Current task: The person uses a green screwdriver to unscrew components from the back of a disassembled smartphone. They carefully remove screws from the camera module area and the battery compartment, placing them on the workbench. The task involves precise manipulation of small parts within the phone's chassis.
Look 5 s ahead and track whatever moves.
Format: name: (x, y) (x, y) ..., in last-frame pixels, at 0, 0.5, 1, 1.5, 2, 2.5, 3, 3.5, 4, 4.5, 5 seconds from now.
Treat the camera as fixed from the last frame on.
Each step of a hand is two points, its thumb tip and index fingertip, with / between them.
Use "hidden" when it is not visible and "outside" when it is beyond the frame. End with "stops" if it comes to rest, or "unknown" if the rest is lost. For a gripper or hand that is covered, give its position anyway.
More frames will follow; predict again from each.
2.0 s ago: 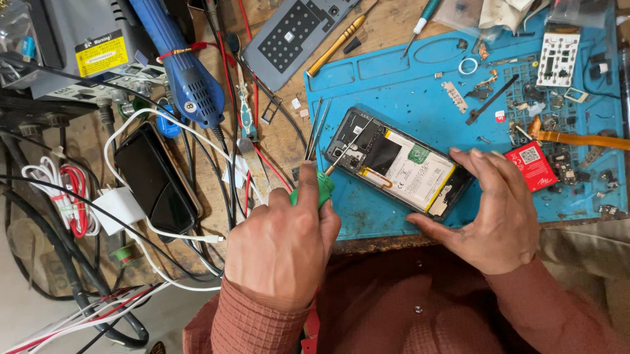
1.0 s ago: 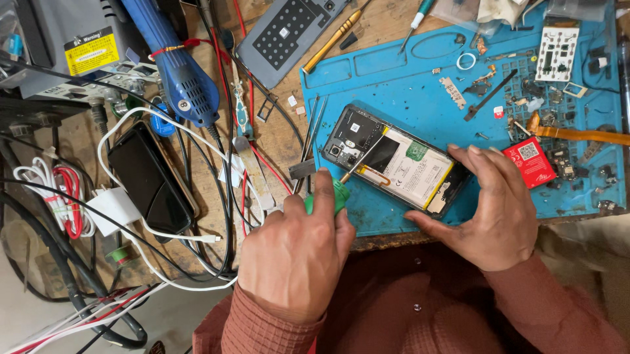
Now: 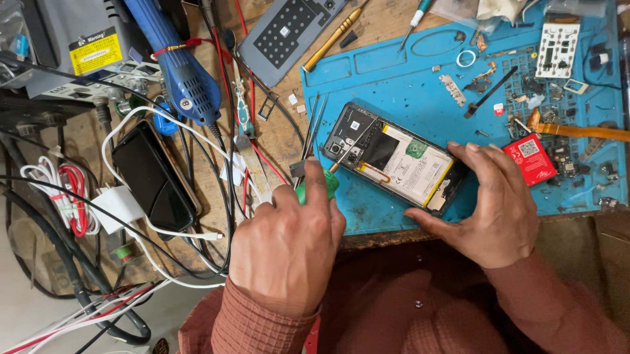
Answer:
green-handled screwdriver: (328, 181) (324, 180) (330, 183) (324, 182) (325, 182) (327, 180) (336, 174) (345, 176) (329, 164) (306, 154) (316, 168)
left hand: (329, 201)/(309, 158) (329, 204)/(306, 158) (336, 208)/(313, 162) (333, 208)/(309, 161) (332, 206)/(307, 158) (331, 203)/(308, 158) (332, 196)/(318, 153) (326, 205)/(325, 151) (307, 196)/(312, 141) (306, 187)/(288, 137) (315, 191)/(299, 147)

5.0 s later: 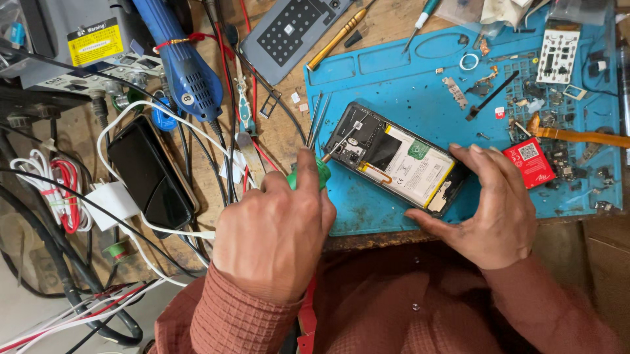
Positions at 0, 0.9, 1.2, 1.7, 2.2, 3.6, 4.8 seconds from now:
green-handled screwdriver: (319, 169) (348, 185) (351, 188) (323, 171) (307, 165) (319, 180) (284, 229)
left hand: (317, 192)/(302, 148) (346, 208)/(332, 161) (344, 208)/(334, 163) (315, 191)/(304, 150) (310, 189)/(286, 147) (325, 199)/(298, 163) (265, 251)/(291, 208)
right hand: (414, 210)/(473, 147) (414, 212)/(476, 148) (414, 213)/(476, 149) (413, 212)/(475, 149) (413, 211)/(475, 148) (412, 211)/(472, 149) (421, 217)/(451, 139)

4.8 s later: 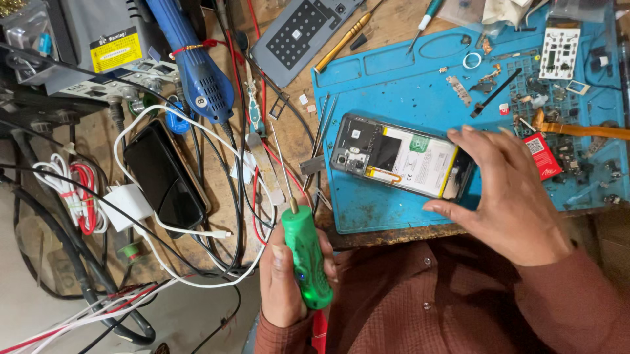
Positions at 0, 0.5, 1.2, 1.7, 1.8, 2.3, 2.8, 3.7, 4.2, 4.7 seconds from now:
green-handled screwdriver: (297, 222) (335, 239) (357, 227) (383, 243) (391, 246) (373, 218) (378, 213) (380, 211) (383, 212) (385, 213)
opened smartphone with exposed battery: (402, 157) (405, 156) (413, 155) (411, 167) (411, 169) (416, 162) (416, 163) (413, 160) stops
left hand: (280, 242)/(303, 203) (356, 260)/(335, 220) (378, 248)/(352, 205) (406, 272)/(386, 224) (411, 274)/(392, 227) (374, 247)/(354, 206) (379, 243)/(358, 199) (382, 239)/(359, 195) stops
right hand: (431, 211)/(459, 133) (476, 143)/(412, 101) (437, 200)/(457, 158) (421, 249)/(462, 147) (418, 256)/(469, 156) (431, 225)/(491, 149) (428, 219)/(510, 137) (425, 216)/(499, 139) (424, 215)/(496, 138) (423, 215)/(492, 139)

